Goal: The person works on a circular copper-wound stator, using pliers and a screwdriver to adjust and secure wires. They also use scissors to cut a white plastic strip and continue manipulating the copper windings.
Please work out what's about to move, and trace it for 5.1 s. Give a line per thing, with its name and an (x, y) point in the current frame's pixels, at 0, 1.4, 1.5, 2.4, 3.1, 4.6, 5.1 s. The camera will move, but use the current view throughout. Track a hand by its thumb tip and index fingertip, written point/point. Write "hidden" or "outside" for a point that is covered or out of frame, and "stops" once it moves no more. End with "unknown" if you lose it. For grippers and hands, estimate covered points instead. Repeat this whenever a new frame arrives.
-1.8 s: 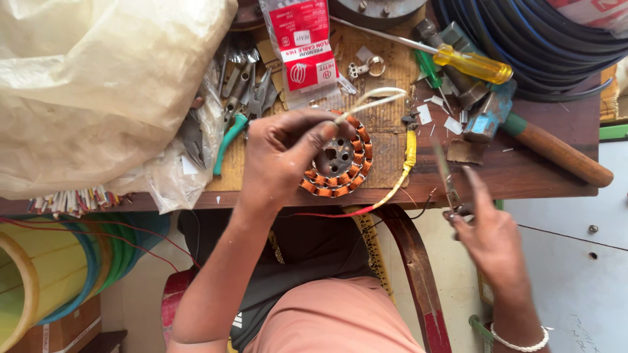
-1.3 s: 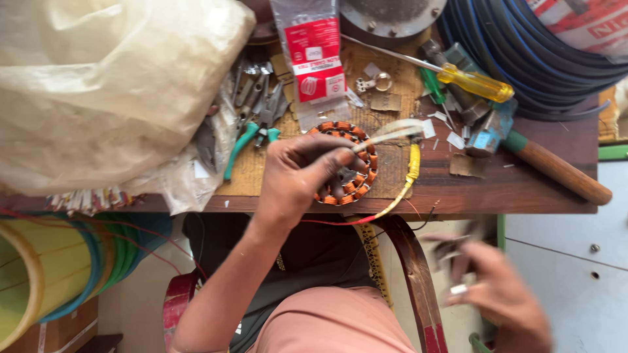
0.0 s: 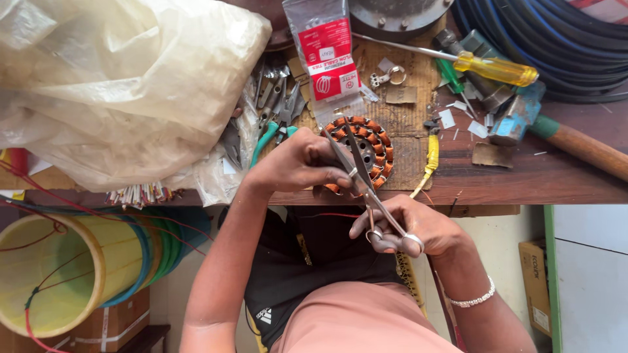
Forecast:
steel scissors: (369, 192) (412, 95) (431, 101) (440, 98) (444, 106) (454, 127) (459, 122)
white insulation sleeving: (351, 174) (338, 131) (340, 131) (354, 133) (377, 135) (364, 128) (362, 125)
left hand: (349, 182)/(356, 171) (333, 134)/(345, 127) (334, 135)/(346, 127) (354, 143)/(356, 114) (366, 143)/(369, 118) (366, 144)/(350, 94) (366, 142)/(366, 108)
right hand: (414, 250)/(356, 237) (352, 144)/(362, 110) (363, 139)/(371, 110) (362, 147)/(379, 125) (371, 151)/(387, 97) (369, 146)/(387, 110) (370, 151)/(392, 104)

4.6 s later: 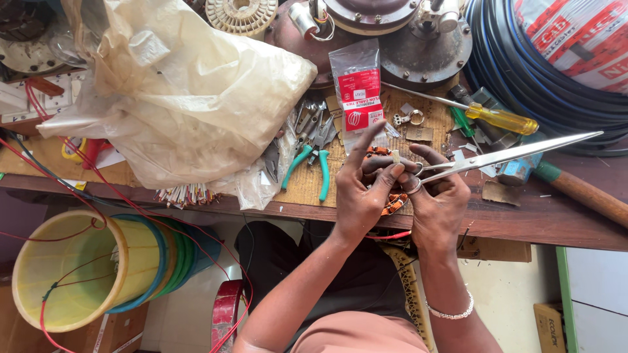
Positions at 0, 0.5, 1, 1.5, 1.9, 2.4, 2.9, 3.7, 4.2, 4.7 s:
steel scissors: (471, 163) (474, 158) (471, 169) (465, 177) (454, 197) (488, 187) (421, 198) (431, 212) (466, 225) (493, 194)
white insulation sleeving: (395, 157) (394, 154) (390, 160) (386, 165) (391, 153) (398, 138) (432, 167) (435, 179) (417, 187) (365, 254)
left hand: (397, 168)/(387, 128) (397, 166)/(399, 140) (392, 165)/(393, 144) (387, 168)/(375, 139) (380, 184)/(391, 166) (390, 144)/(386, 148) (420, 171)/(415, 177) (423, 181)/(418, 189) (415, 187)/(411, 192) (359, 255)/(363, 256)
right hand: (399, 173)/(414, 147) (399, 176)/(418, 142) (395, 179)/(417, 145) (389, 178)/(406, 151) (397, 181)/(421, 143) (461, 241)/(450, 194) (425, 255)/(418, 210) (424, 266)/(413, 223) (453, 262)/(454, 232) (502, 238)/(515, 226)

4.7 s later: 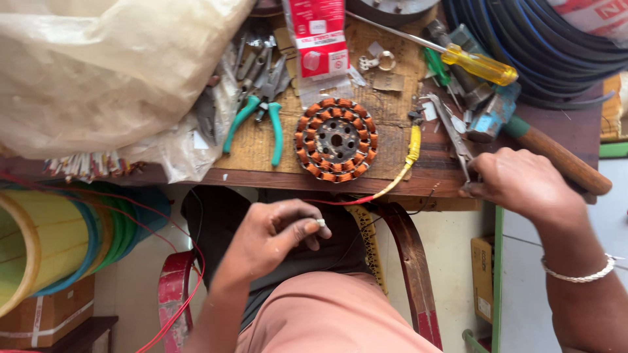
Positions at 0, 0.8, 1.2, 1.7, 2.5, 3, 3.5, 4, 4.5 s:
white insulation sleeving: (320, 223) (291, 194) (258, 197) (293, 153) (319, 121) (319, 123) (319, 123) (320, 123) (327, 125)
left hand: (313, 225)/(318, 225) (289, 198)/(299, 187) (250, 194)/(262, 189) (300, 162)/(302, 151) (318, 118)/(321, 113) (318, 119)/(322, 112) (318, 120)/(322, 113) (319, 120)/(322, 113) (323, 121)/(323, 117)
right hand: (463, 192)/(476, 179) (357, 105)/(348, 85) (335, 145)/(345, 122) (356, 132)/(359, 120) (351, 139)/(357, 139) (348, 145)/(350, 141) (348, 146)/(348, 143) (351, 144)/(350, 142) (350, 136)/(351, 135)

